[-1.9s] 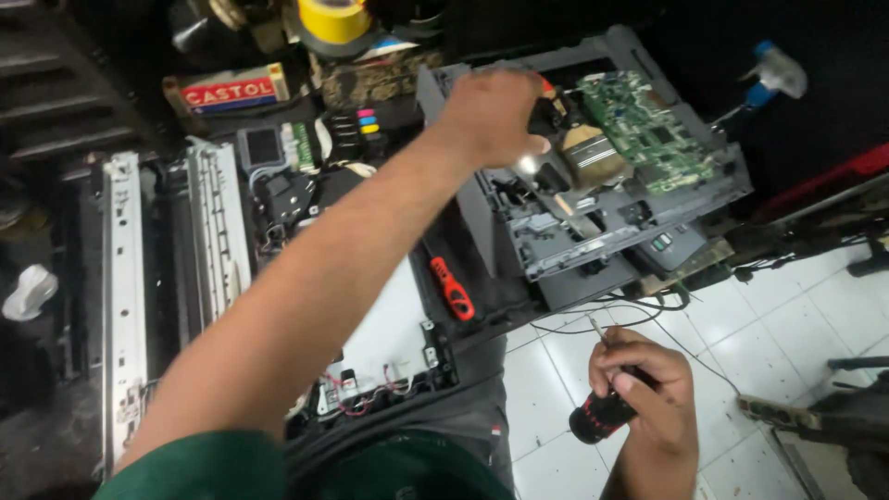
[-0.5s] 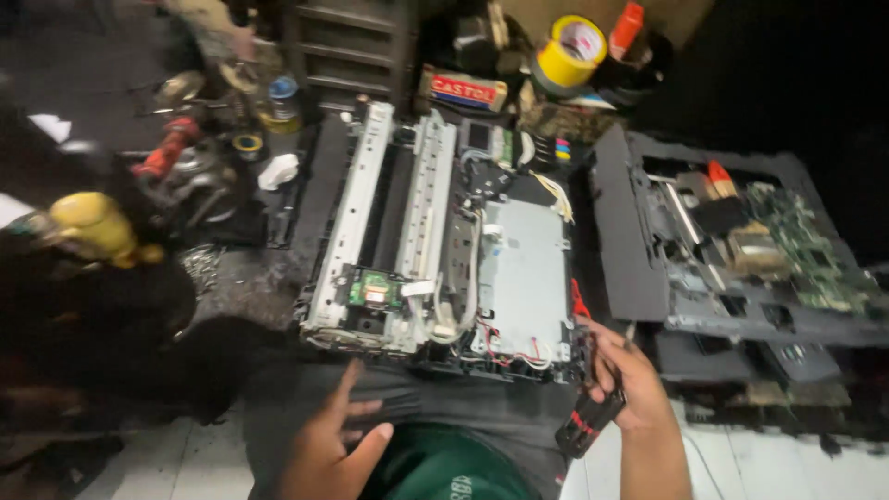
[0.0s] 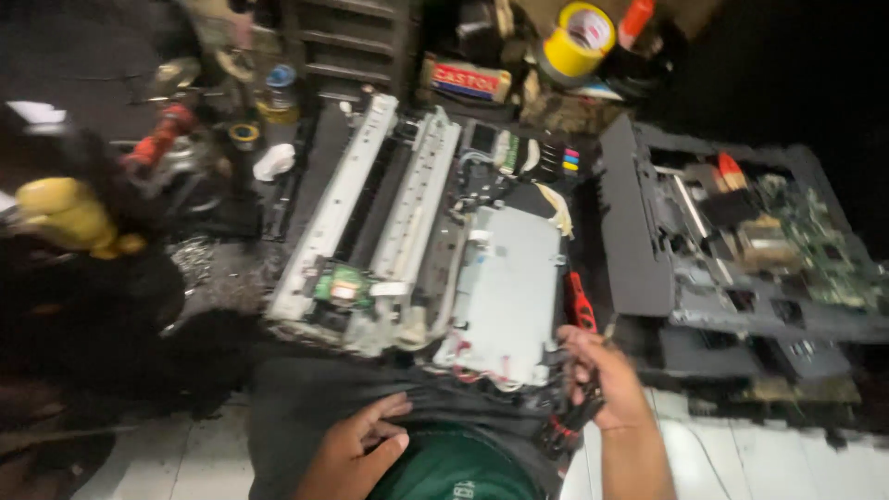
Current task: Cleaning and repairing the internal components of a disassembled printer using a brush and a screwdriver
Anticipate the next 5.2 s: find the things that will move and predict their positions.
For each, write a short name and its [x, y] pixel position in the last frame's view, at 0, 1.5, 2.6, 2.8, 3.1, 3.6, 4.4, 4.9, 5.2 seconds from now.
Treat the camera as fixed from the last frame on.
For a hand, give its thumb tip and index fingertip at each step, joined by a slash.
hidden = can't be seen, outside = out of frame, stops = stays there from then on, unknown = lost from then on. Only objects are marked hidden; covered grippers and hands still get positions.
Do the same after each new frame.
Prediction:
disassembled printer chassis: [424, 250] [432, 260] [424, 271] [419, 267] [414, 266] [415, 266] [435, 335] [432, 354] [433, 384]
long red-handled screwdriver: [578, 292] [645, 354] [593, 295] [591, 302] [593, 291] [596, 265] [648, 384] [636, 448] outside
black and red multi-bit screwdriver: [575, 414] [595, 421] [579, 355] [574, 358] [575, 342] [576, 320] [605, 448] outside outside
left hand: [403, 429]/[404, 396] [417, 440]/[424, 414] [403, 435]/[349, 379] [393, 427]/[366, 392] [396, 405]/[402, 404] [396, 391]/[406, 395] [360, 444]/[365, 442] [333, 463]/[352, 432] [317, 468]/[339, 452]
right hand: [578, 340]/[558, 336] [634, 373]/[622, 376] [576, 292]/[574, 263] [575, 295]/[571, 264] [579, 281]/[571, 258] [587, 258]/[568, 242] [633, 392]/[614, 332] [621, 459]/[609, 380] outside/[591, 436]

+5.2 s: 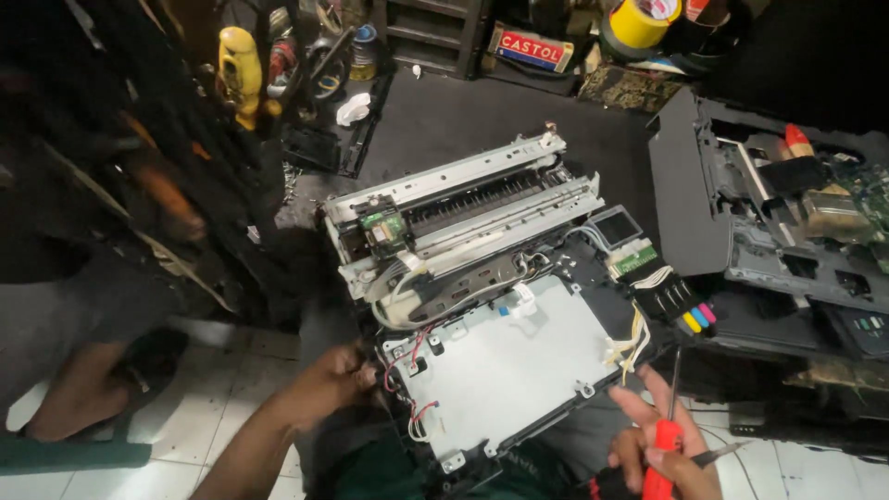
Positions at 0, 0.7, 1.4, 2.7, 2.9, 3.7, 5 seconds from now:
disassembled printer chassis: [493, 299] [508, 242] [495, 184] [470, 197] [462, 197] [446, 217] hidden
long red-handled screwdriver: [668, 433] [664, 395] [606, 340] [682, 427] [669, 374] [689, 317] [647, 183]
black and red multi-bit screwdriver: [618, 482] [578, 431] [541, 383] [645, 463] hidden hidden hidden
left hand: [379, 370]/[396, 367] [399, 293]/[410, 283] [370, 209]/[380, 198] [352, 260]/[341, 212] [347, 258]/[337, 222] [331, 291]/[319, 245] unknown
right hand: [650, 448]/[642, 365] [642, 394]/[641, 349] [599, 339]/[588, 288] [661, 468]/[633, 418] [636, 392]/[659, 327] [664, 343]/[656, 286] [628, 194]/[627, 177]

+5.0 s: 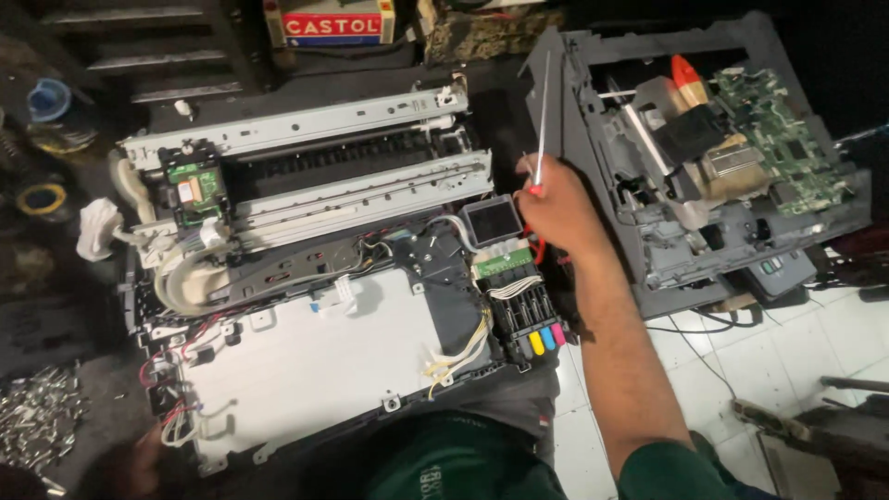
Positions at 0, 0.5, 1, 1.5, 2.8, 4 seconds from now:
long red-handled screwdriver: [538, 178] [544, 240] [389, 240] [406, 238] [463, 214] hidden
right hand: [520, 199]/[514, 173] [510, 236]/[496, 218] [429, 252]/[418, 242] [437, 262]/[442, 259] [486, 242]/[476, 217] [472, 271]/[451, 255]

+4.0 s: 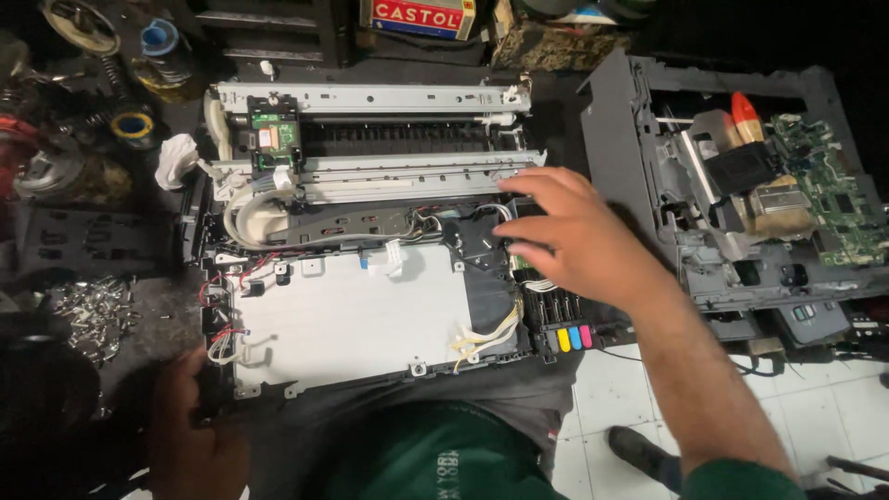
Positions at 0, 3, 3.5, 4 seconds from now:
right hand: [513, 254]/[496, 235] [398, 192]/[359, 140] [402, 162]/[360, 105] [328, 113]/[305, 72]

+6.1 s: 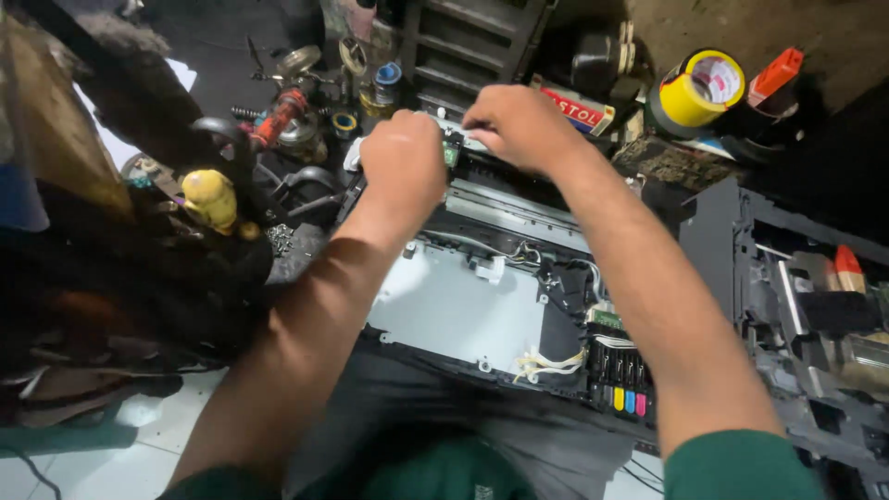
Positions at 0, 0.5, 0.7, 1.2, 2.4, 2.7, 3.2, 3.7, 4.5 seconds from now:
left hand: [417, 157]/[422, 148] [413, 142]/[408, 138] [417, 152]/[407, 141] [426, 136]/[422, 131] [426, 133]/[426, 120] [423, 134]/[426, 129] [429, 135]/[428, 136] [470, 172]/[449, 144] [369, 347]/[372, 315]
right hand: [472, 138]/[465, 130] [439, 140]/[439, 129] [439, 141]/[442, 133] [441, 141]/[449, 131] [449, 141]/[456, 130] [458, 137]/[450, 133] [607, 175]/[610, 152] [713, 317]/[726, 290] [645, 415]/[630, 360]

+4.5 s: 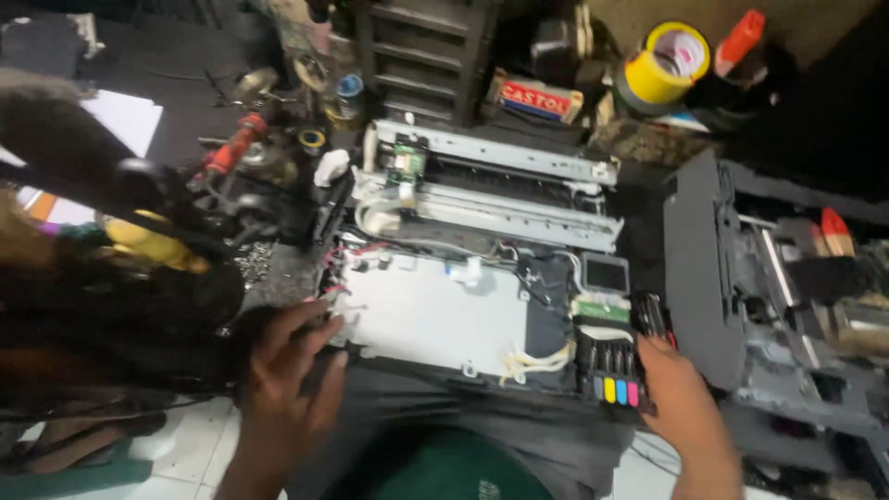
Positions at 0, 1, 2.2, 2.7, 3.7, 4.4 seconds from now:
disassembled printer chassis: [472, 257] [467, 257] [479, 287] stops
long red-handled screwdriver: [671, 333] [809, 381] [510, 344] [725, 361] [480, 297] [496, 304]
left hand: [341, 355]/[341, 323] [339, 362]/[315, 321] [344, 339]/[336, 310] [377, 227]/[379, 214] [369, 202]/[392, 200] [361, 205]/[386, 208]
right hand: [640, 395]/[621, 340] outside/[842, 460] [506, 416]/[516, 392] [766, 473]/[733, 408] [476, 333]/[479, 301] [505, 347]/[481, 326]

